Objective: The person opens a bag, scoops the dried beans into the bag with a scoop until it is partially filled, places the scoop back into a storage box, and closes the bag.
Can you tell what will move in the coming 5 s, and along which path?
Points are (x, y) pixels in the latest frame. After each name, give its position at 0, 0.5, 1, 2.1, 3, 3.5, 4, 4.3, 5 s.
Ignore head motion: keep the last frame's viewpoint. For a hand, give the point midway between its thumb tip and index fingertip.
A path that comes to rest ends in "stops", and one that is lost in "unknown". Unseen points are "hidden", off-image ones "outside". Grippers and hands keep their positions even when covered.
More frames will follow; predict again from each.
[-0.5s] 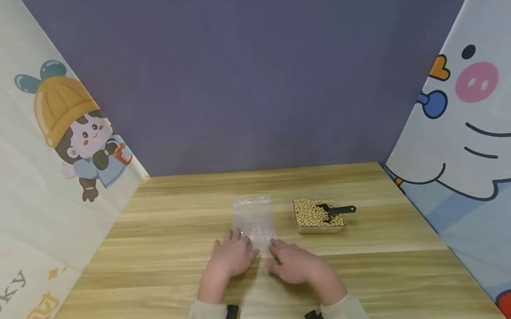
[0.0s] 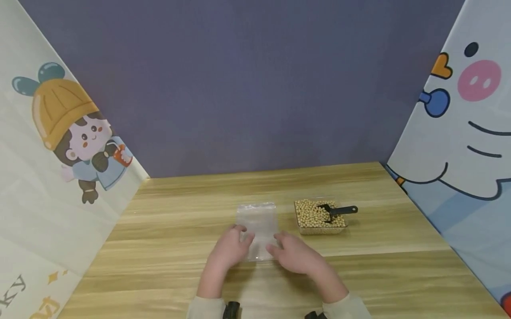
clear plastic zip bag: (258, 230) (258, 239) (258, 233) (268, 222) (255, 227) (269, 242) (273, 243) (273, 243) (270, 240)
left hand: (251, 234) (242, 226) (240, 212) (278, 229) (275, 233) (277, 226) (276, 225) (273, 225) (257, 230)
right hand: (272, 243) (275, 235) (277, 225) (277, 223) (274, 232) (275, 232) (277, 230) (281, 227) (299, 228)

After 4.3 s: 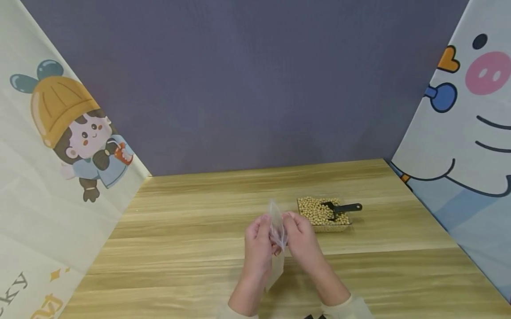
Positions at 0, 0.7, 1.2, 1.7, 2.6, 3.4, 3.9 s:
clear plastic zip bag: (276, 241) (273, 238) (278, 231) (276, 228) (271, 224) (270, 222) (261, 221)
left hand: (276, 223) (260, 229) (287, 230) (284, 223) (278, 216) (279, 218) (269, 214)
right hand: (284, 225) (303, 227) (296, 227) (287, 226) (284, 220) (273, 248) (343, 205)

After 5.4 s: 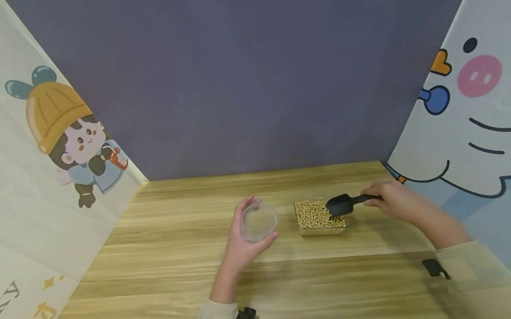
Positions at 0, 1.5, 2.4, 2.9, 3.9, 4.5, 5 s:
clear plastic zip bag: (259, 223) (265, 216) (278, 217) (267, 211) (277, 216) stops
black plastic scoop: (349, 202) (341, 207) (310, 199) (351, 198) (333, 205) (336, 206) (340, 203)
left hand: (267, 217) (272, 210) (291, 212) (276, 200) (287, 213) (287, 213) (291, 215)
right hand: (367, 201) (360, 207) (330, 195) (369, 194) (349, 206) (352, 207) (359, 204)

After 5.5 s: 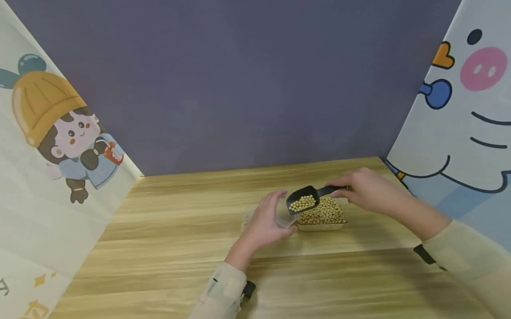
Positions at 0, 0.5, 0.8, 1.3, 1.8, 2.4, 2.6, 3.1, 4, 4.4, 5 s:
black plastic scoop: (313, 196) (312, 193) (347, 192) (351, 201) (341, 210) (331, 212) (331, 211) (341, 204) (303, 191) (311, 186) (356, 192)
right hand: (333, 192) (336, 188) (365, 188) (368, 196) (360, 212) (346, 218) (347, 217) (360, 210) (326, 188) (333, 183) (375, 192)

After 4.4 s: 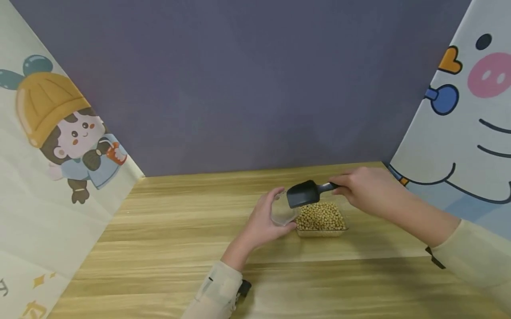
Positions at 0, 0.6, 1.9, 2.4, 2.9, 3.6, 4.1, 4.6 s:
clear plastic zip bag: (280, 213) (273, 214) (264, 209) (266, 210) stops
black plastic scoop: (311, 191) (358, 198) (328, 210) (332, 211) (334, 214) (327, 215) (333, 215) (340, 204)
left hand: (293, 207) (286, 201) (275, 196) (278, 197) (279, 197) (281, 197) stops
right hand: (335, 189) (378, 198) (346, 215) (350, 214) (355, 215) (346, 218) (351, 217) (360, 207)

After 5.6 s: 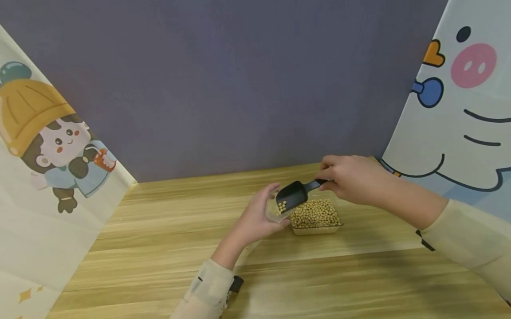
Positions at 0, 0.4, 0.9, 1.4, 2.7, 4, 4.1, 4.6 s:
black plastic scoop: (300, 192) (318, 178) (348, 205) (334, 212) (322, 216) (333, 197) (330, 192) (305, 192)
right hand: (323, 187) (341, 175) (366, 198) (354, 211) (340, 219) (354, 200) (352, 195) (328, 191)

